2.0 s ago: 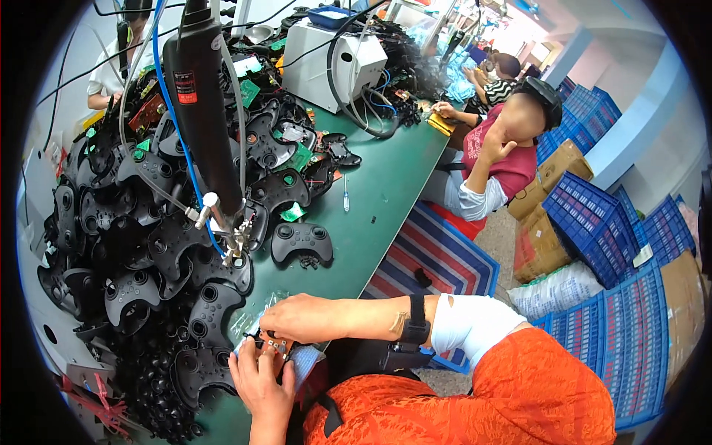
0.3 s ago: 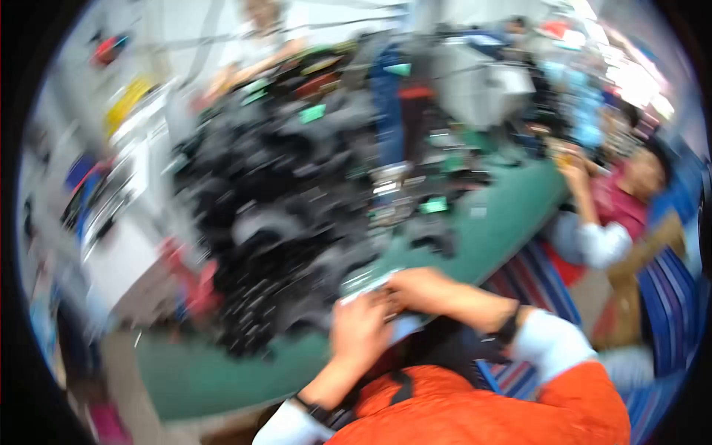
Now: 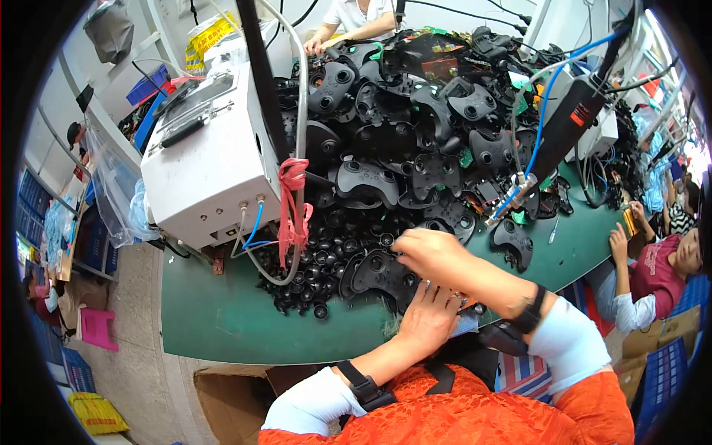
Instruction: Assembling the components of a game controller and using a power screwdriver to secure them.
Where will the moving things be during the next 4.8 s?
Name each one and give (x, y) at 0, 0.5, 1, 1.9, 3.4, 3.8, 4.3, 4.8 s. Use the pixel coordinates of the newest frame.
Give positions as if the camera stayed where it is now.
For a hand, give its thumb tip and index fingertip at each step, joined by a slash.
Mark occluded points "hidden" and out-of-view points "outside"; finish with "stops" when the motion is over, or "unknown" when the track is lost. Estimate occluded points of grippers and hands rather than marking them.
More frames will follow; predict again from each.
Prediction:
controller base with orange circuit board: (467, 303) hidden hidden (442, 292) (450, 301) (439, 312) (441, 308) (443, 306)
black thumbstick cap: hidden hidden hidden (513, 288) (496, 285) (438, 304) (446, 305) (454, 307)
left hand: (455, 319)/(457, 296) (463, 317)/(466, 291) (455, 319)/(451, 296) (427, 317)/(433, 296) (432, 300)/(442, 295) (432, 291)/(442, 287) (442, 296)/(446, 289) (442, 297)/(446, 291)
right hand: (404, 260)/(404, 251) (367, 246)/(364, 245) (351, 247)/(346, 242) (510, 293)/(511, 285) (502, 292)/(503, 281) (449, 311)/(446, 302) (451, 313)/(450, 310) (464, 310)/(458, 297)

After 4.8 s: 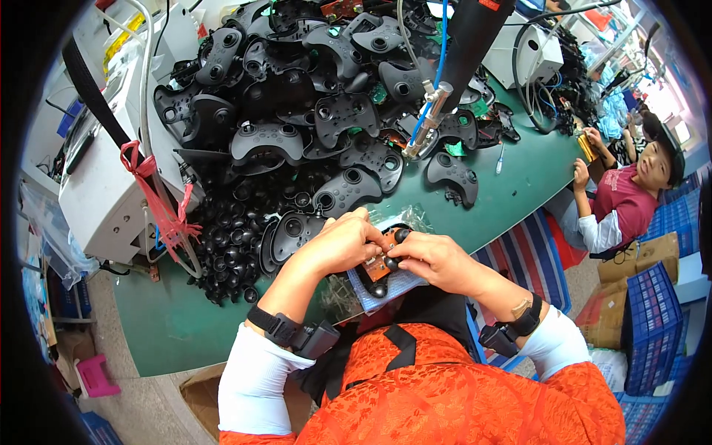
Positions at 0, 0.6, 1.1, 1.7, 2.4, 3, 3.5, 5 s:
controller base with orange circuit board: (380, 264) (377, 271) (377, 271) (391, 257) (393, 253) (382, 258) hidden hidden
black controller front shell: (452, 174) (452, 174) (452, 174) (452, 174) (445, 171) (392, 257) (384, 264) (384, 259)
black thumbstick cap: (392, 263) hidden hidden (373, 258) hidden hidden hidden hidden
left hand: (378, 253)/(383, 245) (370, 246)/(385, 245) (372, 247)/(388, 244) (360, 250)/(386, 251) (380, 277)/(386, 255) (365, 287)/(352, 243) (375, 294)/(362, 249) (364, 275)/(346, 245)
right hand: (404, 265)/(393, 251) (380, 268)/(380, 259) (379, 268)/(383, 258) (465, 193)/(472, 175) (455, 190)/(460, 160) (416, 271)/(402, 227) (407, 275)/(386, 239) (416, 258)/(412, 243)

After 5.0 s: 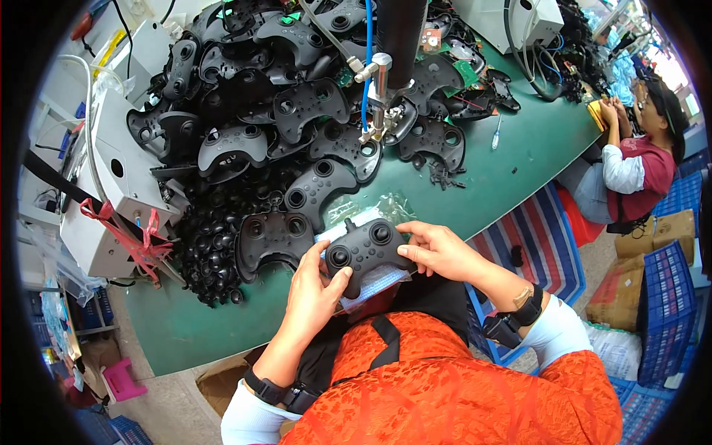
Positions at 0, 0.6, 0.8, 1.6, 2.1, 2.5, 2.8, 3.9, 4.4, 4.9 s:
controller base with orange circuit board: hidden hidden (371, 252) (369, 231) (400, 230) (384, 219) (370, 246) (356, 259) stops
black controller front shell: (366, 253) (370, 253) (371, 257) (369, 237) (401, 236) (385, 223) (370, 254) (355, 266) stops
left hand: (345, 270)/(325, 240) (359, 276)/(340, 250) (358, 280)/(338, 247) (341, 261)/(324, 223) (247, 113)/(230, 109) (321, 231)/(301, 185) (364, 280)/(342, 227) (351, 291)/(330, 256) stops
right hand: (398, 251)/(397, 233) (392, 258)/(393, 243) (393, 268)/(399, 239) (383, 250)/(383, 216) (412, 249)/(419, 221) (397, 241)/(408, 212) (385, 270)/(392, 232) (378, 281)/(372, 234) (376, 276)/(375, 239) (364, 261)/(368, 239)

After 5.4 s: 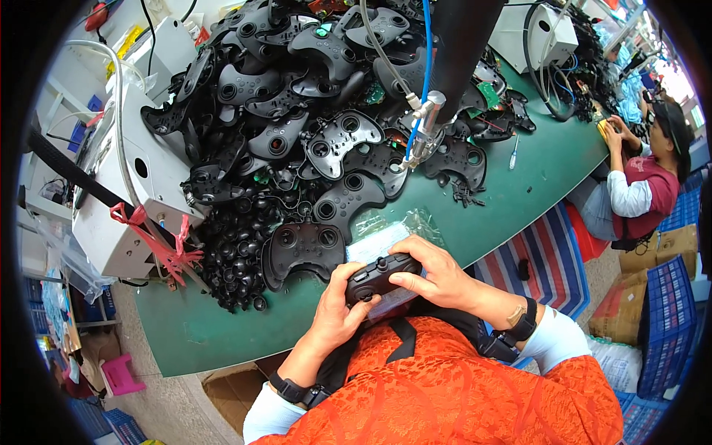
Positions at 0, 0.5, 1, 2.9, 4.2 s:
left hand: (378, 300)/(362, 264) (380, 302)/(370, 262) (383, 300)/(367, 265) (369, 269)/(365, 252) (369, 286)/(360, 258)
right hand: (393, 279)/(391, 251) (388, 277)/(382, 264) (385, 274)/(377, 253) (415, 246)/(405, 232) (419, 264)/(415, 245)

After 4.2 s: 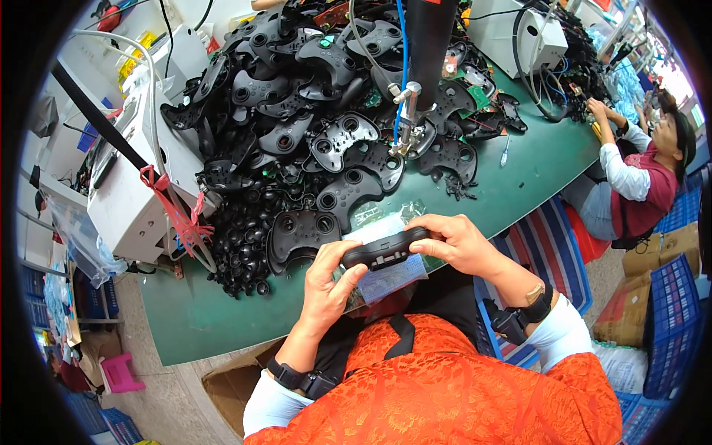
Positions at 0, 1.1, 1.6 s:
controller base with orange circuit board: (385, 247) (383, 233) (381, 241)
black controller front shell: (387, 258) (385, 244) (383, 252)
left hand: (366, 268)/(359, 242) (359, 254)/(349, 228) (361, 262)/(352, 241)
right hand: (413, 248)/(410, 231) (413, 226)/(406, 210) (409, 238)/(406, 222)

